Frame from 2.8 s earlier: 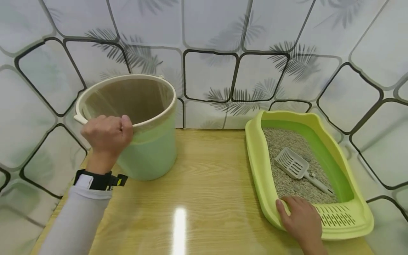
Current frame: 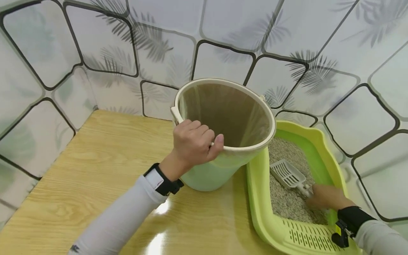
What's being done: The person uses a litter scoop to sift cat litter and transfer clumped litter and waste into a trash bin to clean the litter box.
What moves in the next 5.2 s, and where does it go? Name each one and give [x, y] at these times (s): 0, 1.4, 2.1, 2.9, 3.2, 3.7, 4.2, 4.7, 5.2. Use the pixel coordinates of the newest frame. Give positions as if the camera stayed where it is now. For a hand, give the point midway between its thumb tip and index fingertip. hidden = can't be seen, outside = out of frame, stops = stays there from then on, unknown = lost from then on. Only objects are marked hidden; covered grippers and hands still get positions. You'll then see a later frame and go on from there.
gray slotted litter scoop: [294, 178] [273, 155] [277, 157] [298, 152] [303, 146] [305, 148] [303, 145] [301, 146] [304, 147]
right hand: [310, 200] [277, 166] [281, 171] [297, 171] [301, 166] [304, 168] [303, 167] [297, 160] [299, 163]

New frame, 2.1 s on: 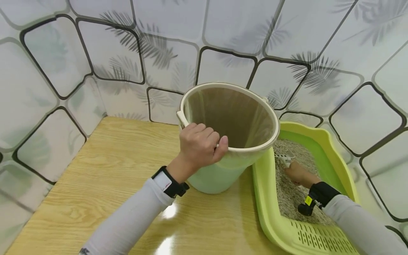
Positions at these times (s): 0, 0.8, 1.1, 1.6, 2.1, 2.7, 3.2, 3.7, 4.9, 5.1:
gray slotted litter scoop: [282, 158] [303, 152] [308, 146] [310, 148] [308, 145] [305, 146] [309, 148] hidden [294, 89] [274, 91]
right hand: [286, 172] [302, 171] [306, 166] [309, 168] [308, 167] [302, 160] [304, 163] unknown

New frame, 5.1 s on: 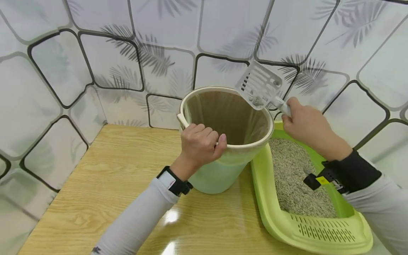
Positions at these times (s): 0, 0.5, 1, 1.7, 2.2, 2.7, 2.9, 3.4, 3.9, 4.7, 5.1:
gray slotted litter scoop: [265, 91] [248, 95] [294, 100] [296, 190] [277, 165] [275, 156] [276, 157] [286, 153] [295, 150] [308, 137] [309, 134]
right hand: [285, 114] [279, 113] [299, 125] [314, 201] [287, 174] [281, 165] [280, 167] [289, 166] [294, 168] [306, 155] [307, 154]

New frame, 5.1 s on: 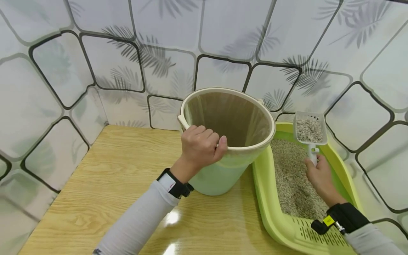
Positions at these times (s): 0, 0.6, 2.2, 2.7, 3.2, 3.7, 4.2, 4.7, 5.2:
gray slotted litter scoop: [311, 136] [318, 134] [297, 151] [305, 154] [300, 156] [297, 152] [313, 146] [310, 145] [288, 101]
right hand: [309, 156] [315, 154] [303, 165] [307, 173] [303, 171] [303, 165] [314, 168] [311, 164] [296, 124]

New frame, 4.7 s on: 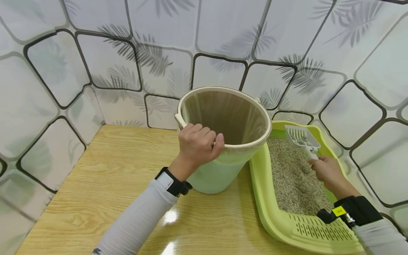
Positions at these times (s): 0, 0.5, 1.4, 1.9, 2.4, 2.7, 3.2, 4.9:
gray slotted litter scoop: [305, 142] [283, 99] [238, 105] [238, 107] [245, 104] [246, 104] [307, 98] [289, 159]
right hand: [307, 161] [292, 122] [269, 115] [265, 111] [271, 112] [274, 115] [320, 123] [296, 169]

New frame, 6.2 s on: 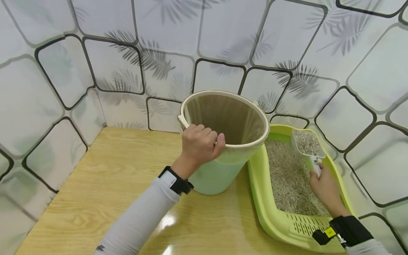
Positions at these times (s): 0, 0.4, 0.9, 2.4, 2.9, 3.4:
gray slotted litter scoop: [310, 150] [315, 142] [321, 133] [301, 141] [300, 142] [303, 138]
right hand: [316, 167] [320, 160] [323, 151] [306, 155] [305, 155] [309, 150]

